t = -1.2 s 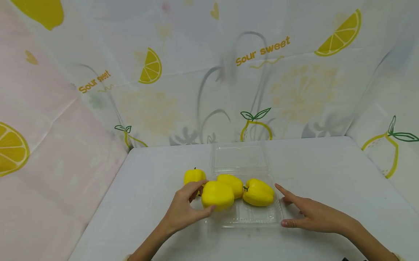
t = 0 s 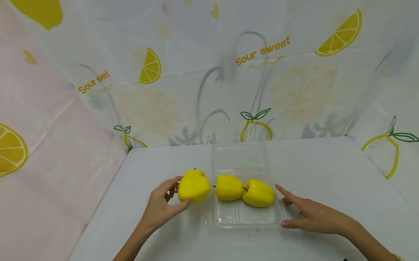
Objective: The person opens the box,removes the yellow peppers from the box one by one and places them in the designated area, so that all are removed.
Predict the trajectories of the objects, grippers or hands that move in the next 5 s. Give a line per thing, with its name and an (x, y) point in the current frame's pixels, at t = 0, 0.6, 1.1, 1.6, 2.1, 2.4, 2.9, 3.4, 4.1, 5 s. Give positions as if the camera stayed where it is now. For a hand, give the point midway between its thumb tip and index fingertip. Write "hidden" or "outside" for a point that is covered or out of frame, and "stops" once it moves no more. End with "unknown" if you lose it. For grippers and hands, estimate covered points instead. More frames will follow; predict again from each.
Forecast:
yellow bell pepper: (194, 190) (183, 185) (176, 183) (172, 182) (169, 182) (168, 183) (170, 185) stops
left hand: (184, 190) (172, 187) (166, 184) (162, 183) (158, 183) (158, 183) (161, 185) (161, 186) (160, 184) (162, 179)

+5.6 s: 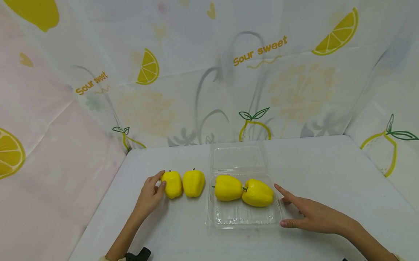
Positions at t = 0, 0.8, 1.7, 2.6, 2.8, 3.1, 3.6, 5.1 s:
left hand: (161, 178) (161, 176) (165, 179) (186, 182) (190, 182) (197, 183) (207, 184) (221, 188)

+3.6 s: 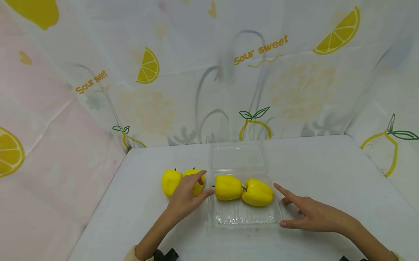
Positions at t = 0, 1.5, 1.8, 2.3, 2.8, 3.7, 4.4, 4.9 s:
yellow bell pepper: (228, 187) (228, 187) (228, 187) (229, 187) (228, 187) (226, 187) (222, 190) (217, 191)
left hand: (207, 183) (221, 187) (221, 187) (222, 187) (222, 186) (219, 188) (215, 190) (209, 191)

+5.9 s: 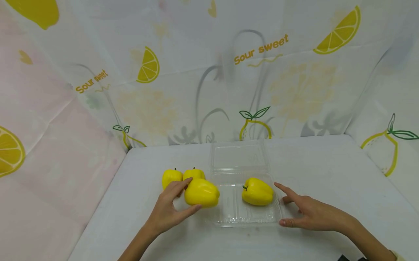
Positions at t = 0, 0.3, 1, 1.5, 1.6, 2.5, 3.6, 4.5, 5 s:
yellow bell pepper: (202, 194) (198, 195) (190, 197) (186, 200) (184, 201) (187, 211) stops
left hand: (193, 194) (189, 196) (180, 197) (176, 201) (175, 202) (179, 210) (178, 210) (180, 206) (180, 205)

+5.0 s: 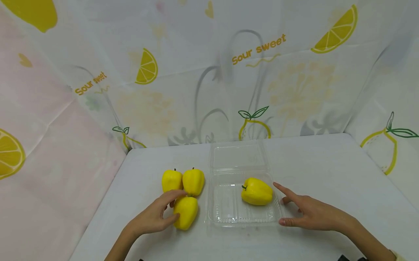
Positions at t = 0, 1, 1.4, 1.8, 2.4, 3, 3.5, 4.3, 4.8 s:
left hand: (179, 205) (191, 200) (201, 198) (209, 195) (222, 191) (232, 191) (242, 192) (248, 193) (250, 193)

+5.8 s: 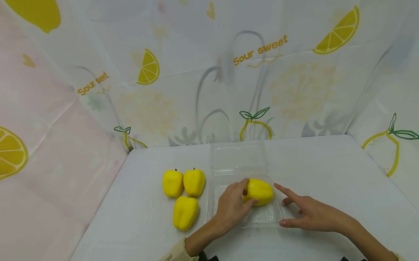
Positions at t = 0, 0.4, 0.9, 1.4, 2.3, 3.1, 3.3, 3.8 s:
yellow bell pepper: (259, 192) (259, 193) (259, 193) (257, 193) (252, 196) (242, 194) (240, 194) (234, 193)
left hand: (250, 193) (253, 192) (253, 191) (251, 191) (246, 195) (235, 194) (233, 194) (228, 194)

